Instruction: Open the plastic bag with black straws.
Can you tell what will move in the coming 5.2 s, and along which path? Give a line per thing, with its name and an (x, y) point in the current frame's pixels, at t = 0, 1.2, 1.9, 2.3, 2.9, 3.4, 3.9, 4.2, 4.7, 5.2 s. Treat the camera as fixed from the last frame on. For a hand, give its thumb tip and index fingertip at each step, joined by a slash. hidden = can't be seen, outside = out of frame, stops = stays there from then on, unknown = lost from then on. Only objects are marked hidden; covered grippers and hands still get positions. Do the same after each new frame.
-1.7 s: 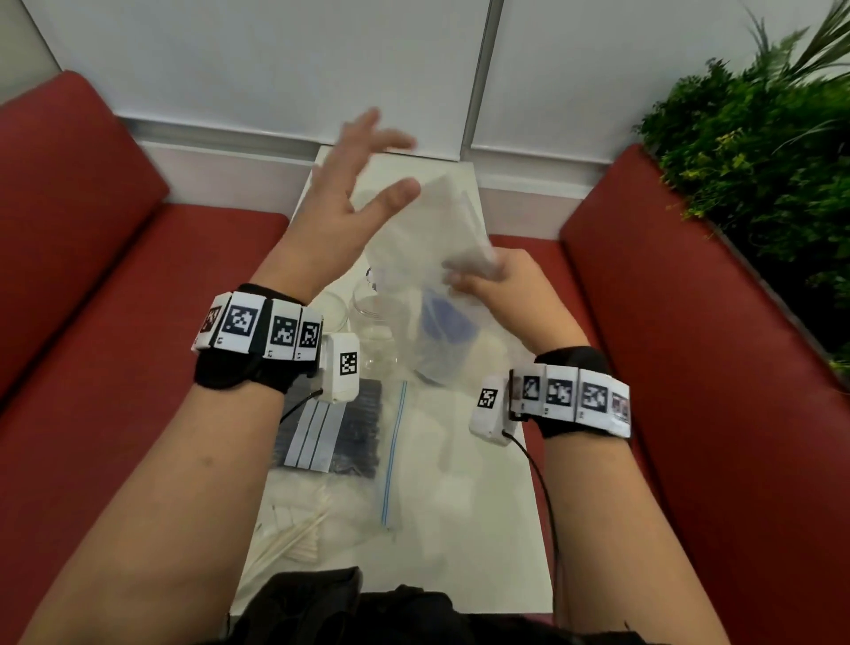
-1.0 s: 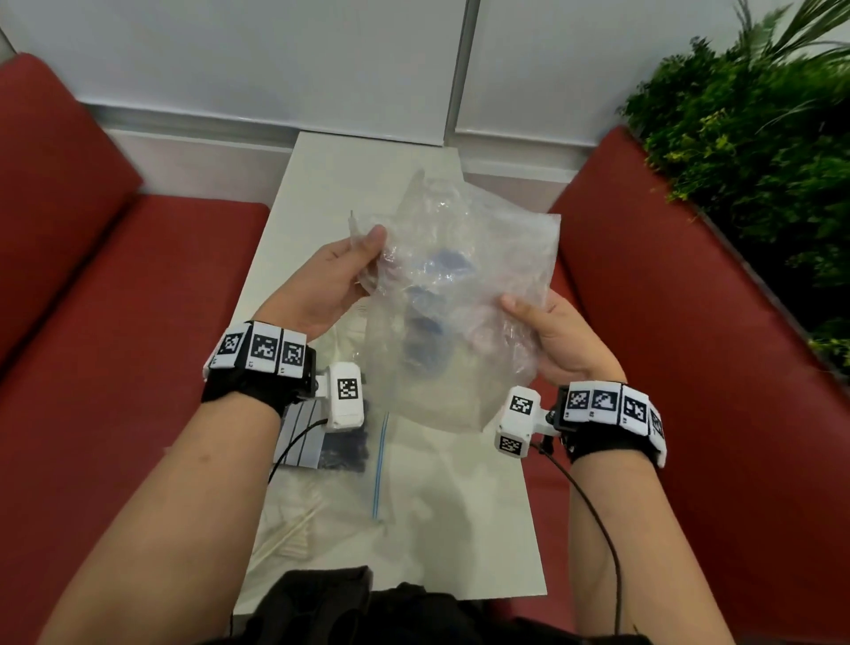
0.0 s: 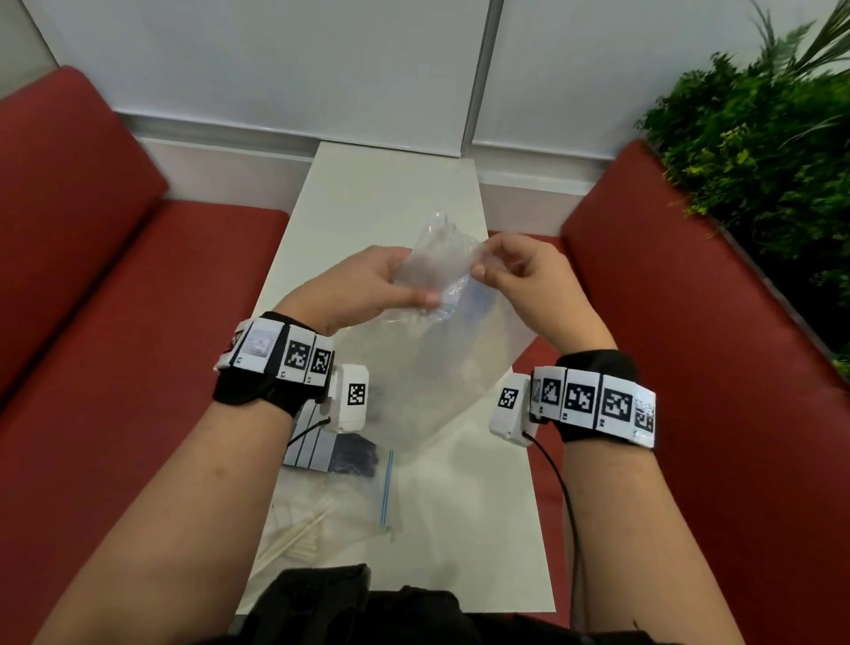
empty clear plastic bag: (432, 332) (504, 412) (476, 482) (469, 490) stops
zip bag of black straws: (340, 455) (340, 455) (340, 455) (373, 393) (314, 349) (244, 341) (268, 348) (273, 366) (280, 368) (292, 357)
left hand: (445, 292)/(444, 284) (459, 436)/(463, 419) (451, 477)/(449, 460) (384, 429)/(387, 424) (387, 396)/(378, 411) (373, 351)/(370, 373) (306, 329)/(322, 329) (329, 340)/(333, 352) (340, 337)/(344, 348) (382, 338)/(386, 340)
right hand: (471, 268)/(473, 255) (552, 399)/(551, 405) (489, 485)/(487, 451) (428, 428)/(419, 422) (377, 401)/(380, 402) (367, 367)/(370, 366) (420, 385)/(435, 375) (419, 387)/(427, 363) (394, 345)/(385, 372) (386, 347)/(380, 360)

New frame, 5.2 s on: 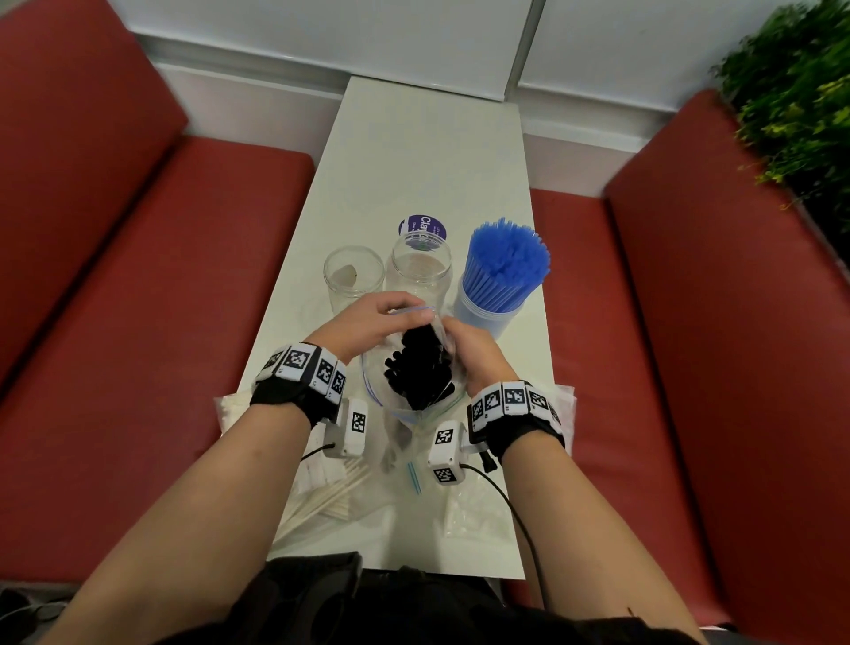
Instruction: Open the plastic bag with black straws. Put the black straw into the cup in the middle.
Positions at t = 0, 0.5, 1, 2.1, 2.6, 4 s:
zip bag of black straws: (416, 372) (411, 345) (407, 357) (408, 385) (421, 368) (421, 373)
left hand: (432, 309)/(433, 310) (347, 284)/(365, 292) (378, 315)/(376, 344) (346, 368)/(361, 347) (360, 358)/(381, 344) (404, 391)/(415, 317)
right hand: (430, 316)/(422, 328) (435, 328)/(436, 335) (452, 373)/(428, 340) (444, 354)/(445, 351) (461, 381)/(454, 344) (456, 367)/(445, 335)

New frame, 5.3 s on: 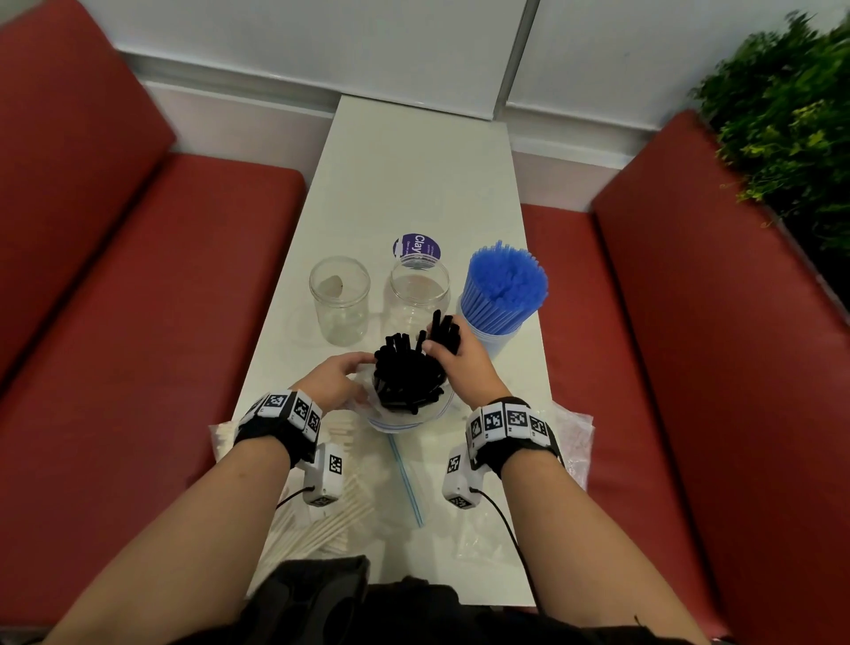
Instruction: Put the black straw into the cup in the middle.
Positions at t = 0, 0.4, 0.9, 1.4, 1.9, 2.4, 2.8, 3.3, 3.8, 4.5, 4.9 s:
first bunch of black straws: (442, 338) (448, 323) (466, 268) (449, 228) (421, 297) stops
second bunch of black straws: hidden hidden hidden hidden hidden hidden hidden (434, 365) (433, 369) (455, 321) (480, 188)
right hand: (426, 341)/(431, 329) (433, 308)/(439, 303) (454, 221)/(463, 229) (426, 189)/(447, 199) (409, 265)/(424, 252) (453, 283)/(434, 274) (465, 374)/(445, 341) (420, 380)/(420, 360) (417, 377)/(416, 368) (443, 301)/(444, 297) (465, 167)/(475, 162)

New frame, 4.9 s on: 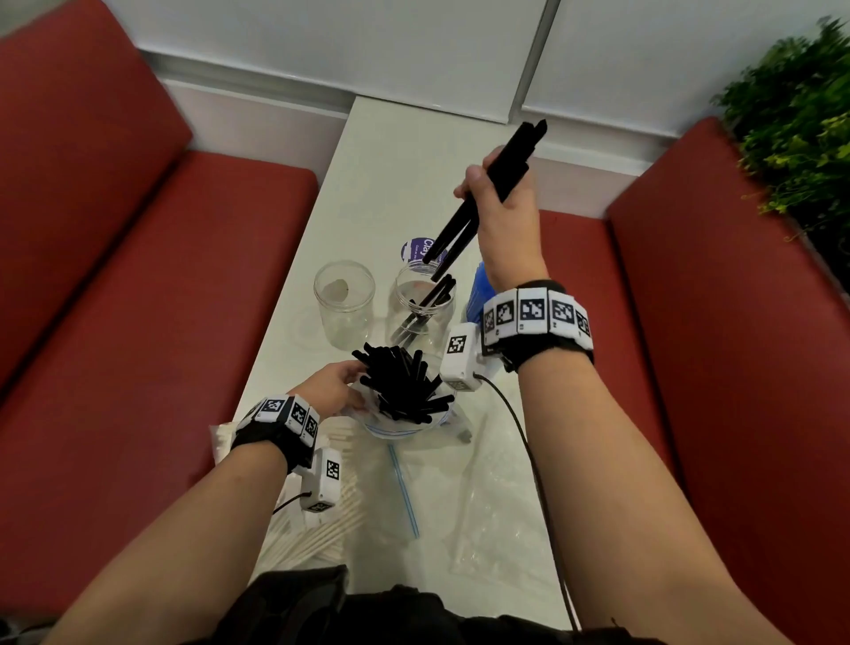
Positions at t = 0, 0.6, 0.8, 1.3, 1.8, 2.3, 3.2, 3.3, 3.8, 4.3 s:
second bunch of black straws: (486, 198) (435, 269) (421, 304) (421, 304) (421, 304) (421, 304) (421, 304) (421, 304) (421, 304) hidden
third bunch of black straws: hidden hidden hidden hidden hidden (437, 359) (464, 336) (465, 334) (488, 198) (432, 258)
right hand: (472, 175)/(483, 171) (428, 259)/(436, 247) (426, 255)/(429, 238) (430, 290)/(411, 275) (460, 387)/(433, 358) (426, 369)/(424, 355) (457, 314)/(463, 314) (456, 309)/(463, 312) (478, 169)/(494, 167) (416, 233)/(433, 223)

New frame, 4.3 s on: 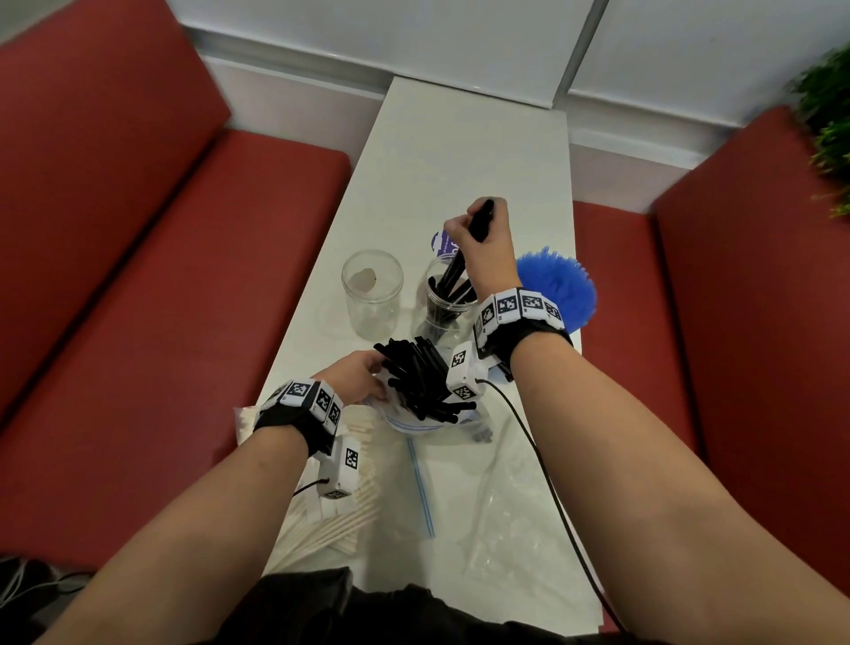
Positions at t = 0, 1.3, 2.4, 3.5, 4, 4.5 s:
third bunch of black straws: (465, 253) (454, 299) (454, 299) hidden hidden hidden
fourth bunch of black straws: hidden hidden (485, 346) (490, 198) (452, 283) (452, 283)
right hand: (450, 226)/(469, 216) (472, 434)/(489, 351) (473, 330)/(473, 335) (467, 161)/(487, 173) (461, 230)/(473, 206) (486, 319)/(466, 313)

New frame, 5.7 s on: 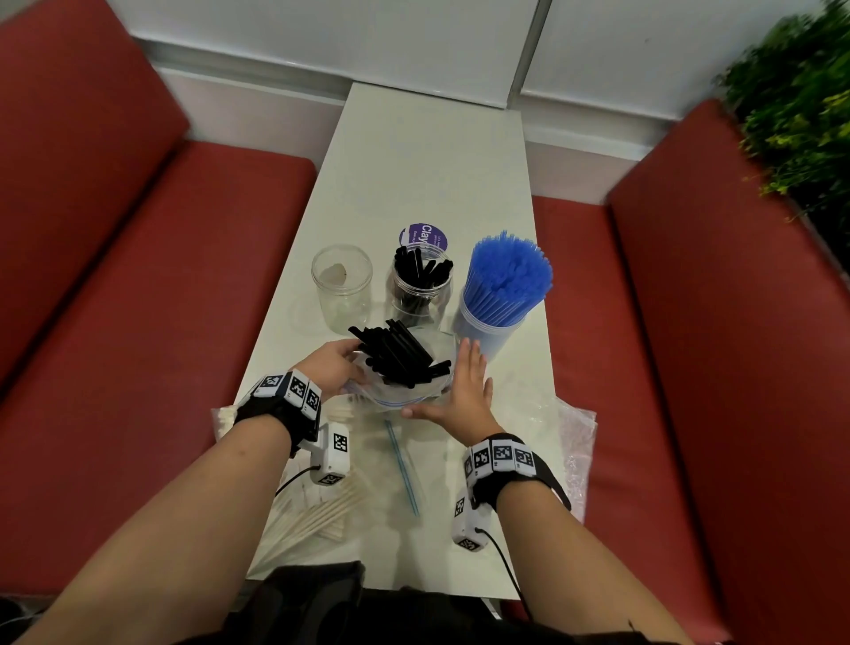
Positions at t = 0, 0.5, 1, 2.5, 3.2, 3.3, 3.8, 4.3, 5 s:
fifth bunch of black straws: hidden hidden (392, 360) (466, 211) (410, 260) (410, 260) (410, 260) hidden hidden
sixth bunch of black straws: hidden hidden hidden hidden hidden hidden (404, 353) (403, 354) (472, 198)
left hand: (364, 382)/(381, 351) (371, 384)/(389, 358) (364, 389)/(378, 368) (367, 382)/(376, 357) (365, 379)/(369, 363) (363, 379)/(368, 364) (363, 384)/(375, 364) stops
right hand: (400, 411)/(468, 340) (373, 379)/(396, 333) (379, 366)/(384, 348) (487, 182)/(492, 177) (401, 270)/(407, 245) (402, 277)/(406, 248) (403, 377)/(409, 337) (410, 363)/(413, 352) (465, 168)/(469, 158)

